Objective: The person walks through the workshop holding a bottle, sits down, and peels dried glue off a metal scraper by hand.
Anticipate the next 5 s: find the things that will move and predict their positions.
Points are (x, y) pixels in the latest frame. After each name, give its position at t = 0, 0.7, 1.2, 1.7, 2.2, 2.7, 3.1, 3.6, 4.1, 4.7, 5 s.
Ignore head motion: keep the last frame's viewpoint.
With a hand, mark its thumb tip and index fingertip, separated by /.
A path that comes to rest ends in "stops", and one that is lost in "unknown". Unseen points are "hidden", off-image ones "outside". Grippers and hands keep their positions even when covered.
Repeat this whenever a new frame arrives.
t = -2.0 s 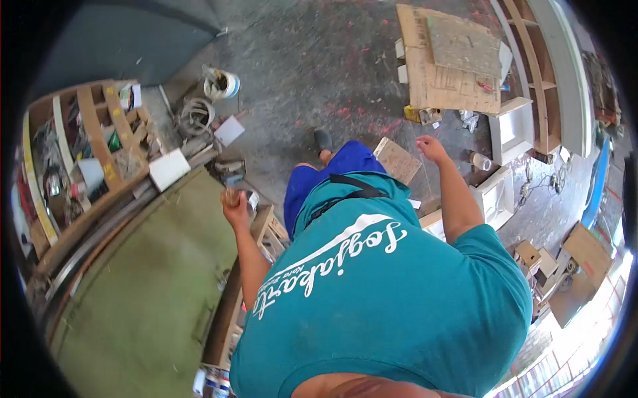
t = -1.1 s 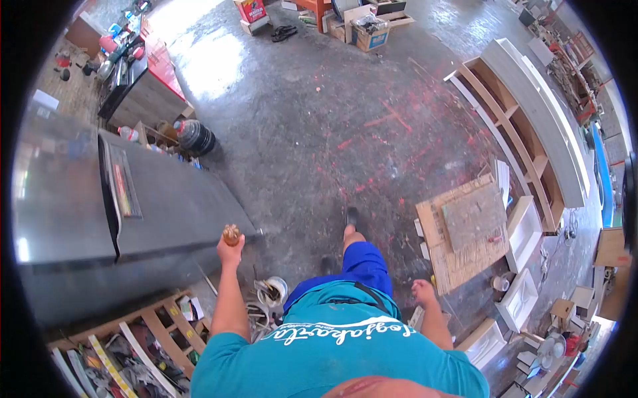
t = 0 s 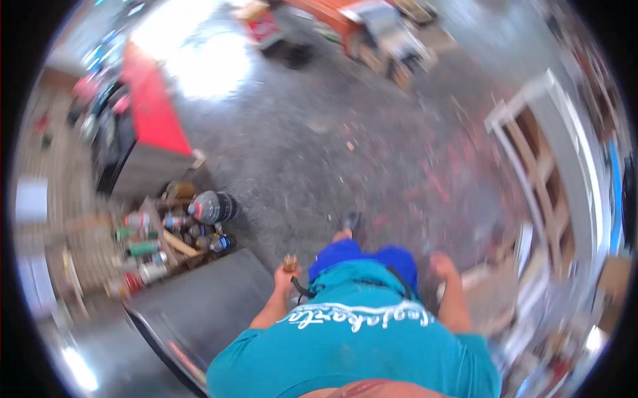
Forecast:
plastic bottle of amber glue: (290, 264) (276, 185) (297, 183) (344, 191) (349, 193) (356, 200) (337, 187) (376, 191) (449, 245) (428, 293) (441, 345)
left hand: (298, 270)/(292, 264) (285, 194)/(280, 189) (300, 194)/(297, 188) (341, 202)/(343, 195) (343, 202)/(348, 195) (349, 211)/(352, 204) (332, 198)/(335, 190) (373, 203)/(375, 193) (441, 252)/(449, 247) (420, 301)/(426, 290) (434, 351)/(441, 343)
right hand: (431, 259)/(431, 257) (393, 299)/(393, 297) (404, 322)/(405, 320) (435, 328)/(440, 328) (450, 314)/(455, 311) (454, 310)/(454, 310) (450, 311)/(451, 311) (402, 322)/(405, 321) (285, 306)/(289, 303) (381, 392)/(383, 391) outside

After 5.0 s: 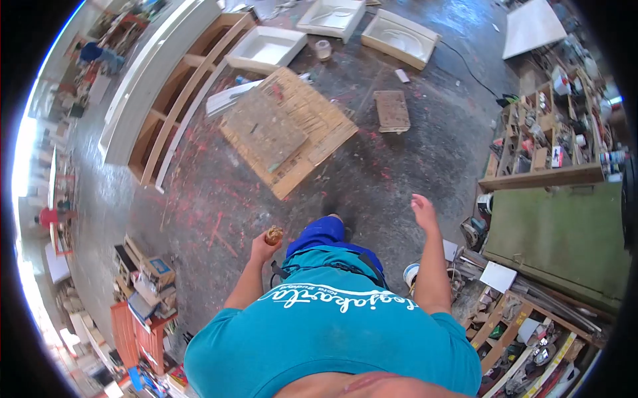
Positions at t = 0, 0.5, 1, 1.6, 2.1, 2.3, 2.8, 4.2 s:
plastic bottle of amber glue: (273, 236) (332, 153) (441, 41) (432, 47) outside outside outside outside
left hand: (281, 242)/(274, 233) (340, 158)/(332, 156) (445, 46)/(442, 41) (441, 50)/(431, 51) outside outside outside outside
right hand: (412, 204)/(413, 195) (464, 232)/(463, 231) (478, 175)/(476, 175) (518, 69)/(516, 69) (507, 53)/(505, 55) (498, 31)/(496, 33) outside outside

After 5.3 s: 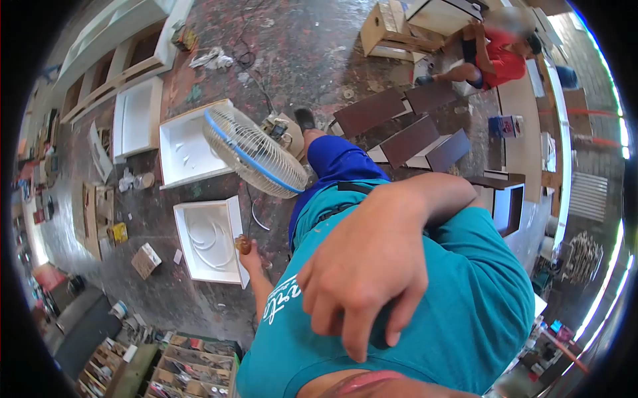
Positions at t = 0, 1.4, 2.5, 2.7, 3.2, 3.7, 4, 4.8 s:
plastic bottle of amber glue: (243, 244) outside outside outside outside outside (226, 2) (160, 28)
left hand: (254, 240)/(249, 241) outside outside outside outside outside outside/(232, 1) (166, 22)/(161, 28)
right hand: (399, 343)/(364, 355) (395, 36)/(394, 38) (385, 45)/(383, 46) (392, 46)/(390, 47) (397, 55)/(394, 56) (382, 22)/(379, 22) (348, 2)/(346, 4) outside

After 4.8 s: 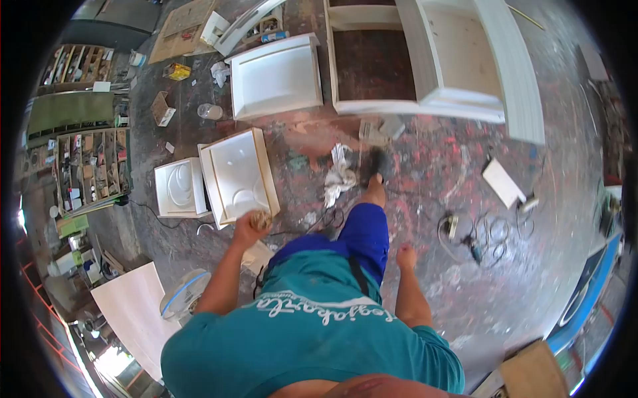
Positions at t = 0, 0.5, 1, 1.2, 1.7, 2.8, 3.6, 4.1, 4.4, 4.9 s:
plastic bottle of amber glue: (259, 221) (289, 187) (300, 191) (301, 190) (283, 194) (558, 169) (554, 263) (471, 339) (390, 358) (285, 363)
glue-crusted metal scraper: (392, 127) (392, 127) (388, 132) (388, 126) (400, 131) (543, 358) (536, 304) (464, 329) (396, 357) (305, 374)
left hand: (271, 227)/(265, 217) (300, 187)/(291, 180) (312, 192)/(301, 187) (314, 191)/(303, 185) (296, 196)/(282, 187) (552, 196)/(554, 166) (546, 263)/(552, 271) (465, 333)/(462, 344) (388, 356)/(378, 372) (313, 377)/(311, 381)
right hand: (402, 246)/(403, 244) (405, 149)/(408, 151) (395, 131)/(398, 131) (395, 132)/(396, 131) (406, 137)/(407, 138) (524, 354)/(522, 360) (526, 296)/(530, 299) (465, 326)/(446, 333) (393, 346)/(377, 361) (299, 369)/(287, 367)

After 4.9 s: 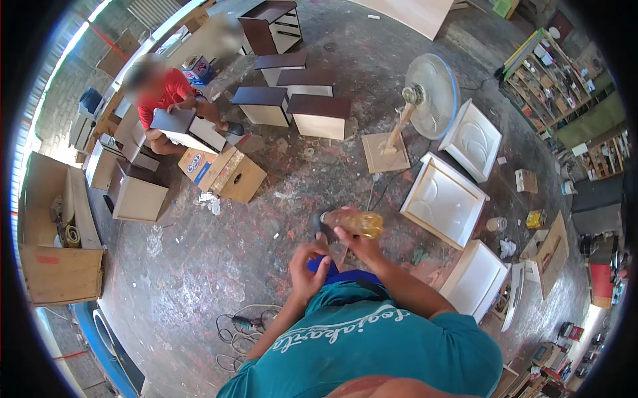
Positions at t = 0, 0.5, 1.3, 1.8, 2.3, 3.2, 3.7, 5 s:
plastic bottle of amber glue: (354, 222) (392, 98) (434, 29) (433, 10) outside outside outside outside
glue-crusted metal scraper: (339, 253) (367, 113) (415, 30) (417, 9) outside outside stops
left hand: (330, 259)/(322, 249) (358, 124)/(359, 120) (409, 30)/(410, 29) (411, 7)/(415, 8) outside outside outside outside
right hand: (337, 232)/(343, 212) (377, 93)/(386, 88) (427, 23)/(439, 29) (427, 7)/(437, 10) outside outside outside outside

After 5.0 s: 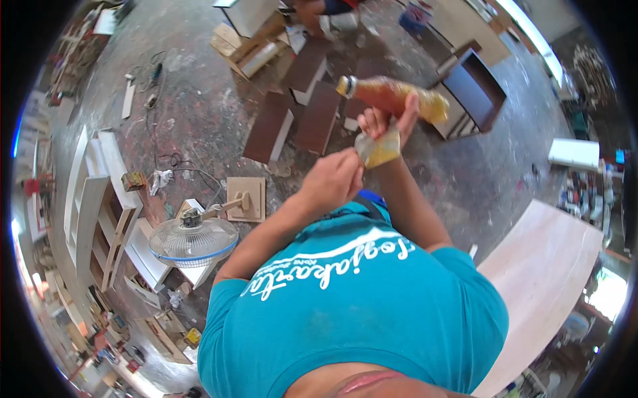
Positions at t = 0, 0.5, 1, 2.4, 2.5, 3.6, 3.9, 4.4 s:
plastic bottle of amber glue: (395, 98) (416, 99) (404, 87) (383, 89) (373, 91) (450, 58) (448, 62) (462, 115)
glue-crusted metal scraper: (379, 147) (396, 152) (383, 141) (363, 141) (359, 146) (419, 104) (421, 109) (437, 153)
left hand: (357, 169)/(357, 169) (372, 178)/(371, 179) (363, 191)/(361, 191) (335, 193)/(321, 190) (332, 193)/(323, 191) (334, 186)/(331, 177) (350, 190)/(346, 182) (342, 205)/(356, 190)
right hand: (423, 98)/(387, 115) (449, 102)/(402, 105) (434, 86)/(390, 91) (419, 89)/(361, 78) (408, 92)/(354, 81) (483, 74)/(442, 56) (482, 77)/(442, 61) (488, 125)/(450, 103)

